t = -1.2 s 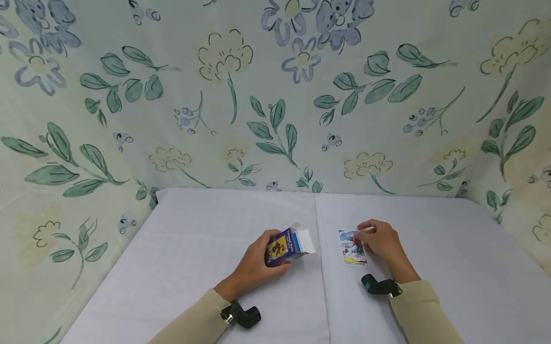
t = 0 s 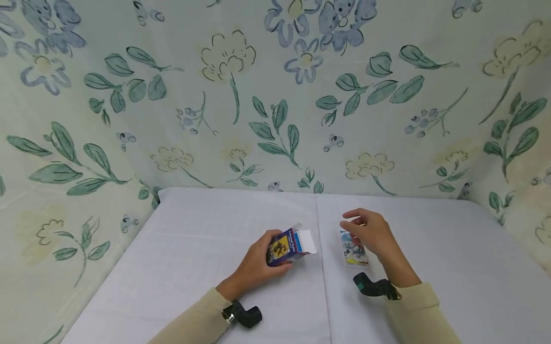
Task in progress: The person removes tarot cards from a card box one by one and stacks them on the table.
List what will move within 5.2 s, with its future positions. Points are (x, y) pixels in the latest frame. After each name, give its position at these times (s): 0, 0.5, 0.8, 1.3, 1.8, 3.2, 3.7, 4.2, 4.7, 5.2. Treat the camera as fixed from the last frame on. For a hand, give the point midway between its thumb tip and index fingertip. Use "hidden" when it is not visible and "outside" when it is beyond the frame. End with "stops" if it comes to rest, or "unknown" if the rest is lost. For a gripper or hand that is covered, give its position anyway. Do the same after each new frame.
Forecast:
right hand: (347, 221) (335, 217) (327, 219) (314, 228) (309, 234) (303, 240) (304, 240) (306, 239) (310, 237) (314, 234)

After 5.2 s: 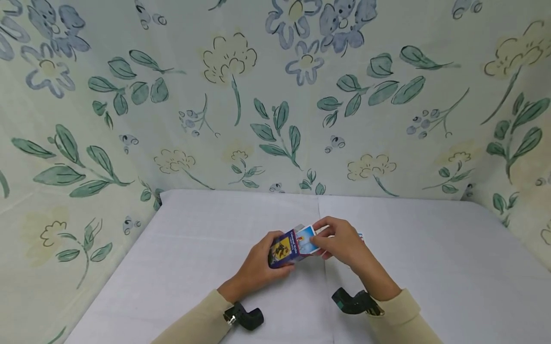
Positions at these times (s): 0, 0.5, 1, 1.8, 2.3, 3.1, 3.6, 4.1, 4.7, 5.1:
tarot card with blue sky and pale figure: (304, 242) (306, 239) (313, 236) (327, 227) (338, 230) (349, 229) (354, 229) (359, 230) (362, 235) (362, 236)
right hand: (316, 235) (321, 231) (332, 222) (351, 213) (356, 212) (359, 211) (363, 210) (370, 212) (373, 218) (375, 220)

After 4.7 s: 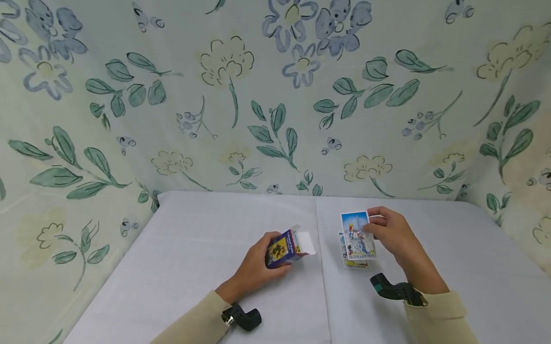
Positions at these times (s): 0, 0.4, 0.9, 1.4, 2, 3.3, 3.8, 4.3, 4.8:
tarot card with blue sky and pale figure: (358, 235) (358, 236) (356, 242) (357, 241) (357, 243) (354, 247) stops
right hand: (369, 218) (371, 220) (368, 229) (369, 228) (368, 229) (364, 234) stops

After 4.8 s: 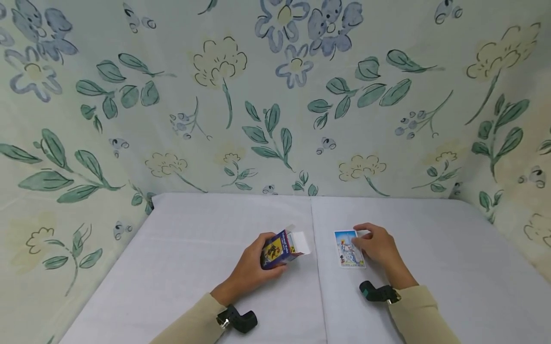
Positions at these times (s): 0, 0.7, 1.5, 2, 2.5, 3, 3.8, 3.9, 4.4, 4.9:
right hand: (361, 236) (360, 238) (360, 238) (360, 238) (360, 239) (360, 238) (346, 230) (341, 229) (322, 223) (311, 223)

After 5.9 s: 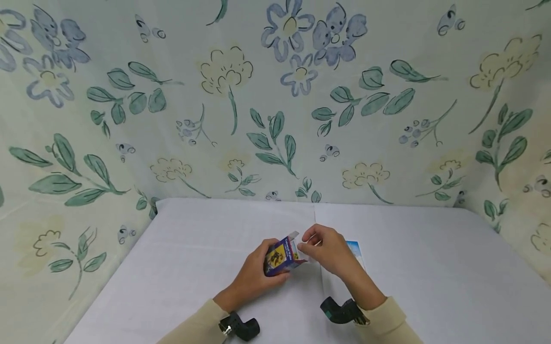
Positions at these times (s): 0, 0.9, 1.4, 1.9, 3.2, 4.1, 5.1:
tarot card with red and yellow figure: hidden hidden hidden (299, 249) (306, 243) (323, 230) (335, 219)
right hand: (306, 245) (301, 251) (303, 252) (305, 250) (322, 233) (348, 217) (354, 216)

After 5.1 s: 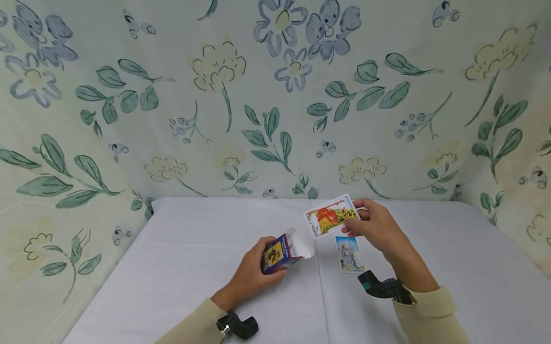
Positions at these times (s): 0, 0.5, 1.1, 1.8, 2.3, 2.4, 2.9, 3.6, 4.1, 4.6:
tarot card with red and yellow figure: (331, 216) (332, 218) (335, 219) (337, 220) (341, 221) (342, 222) (343, 226) (355, 235) (356, 241) (356, 244)
right hand: (351, 213) (352, 210) (355, 209) (357, 209) (357, 210) (357, 211) (358, 210) (369, 224) (370, 230) (369, 234)

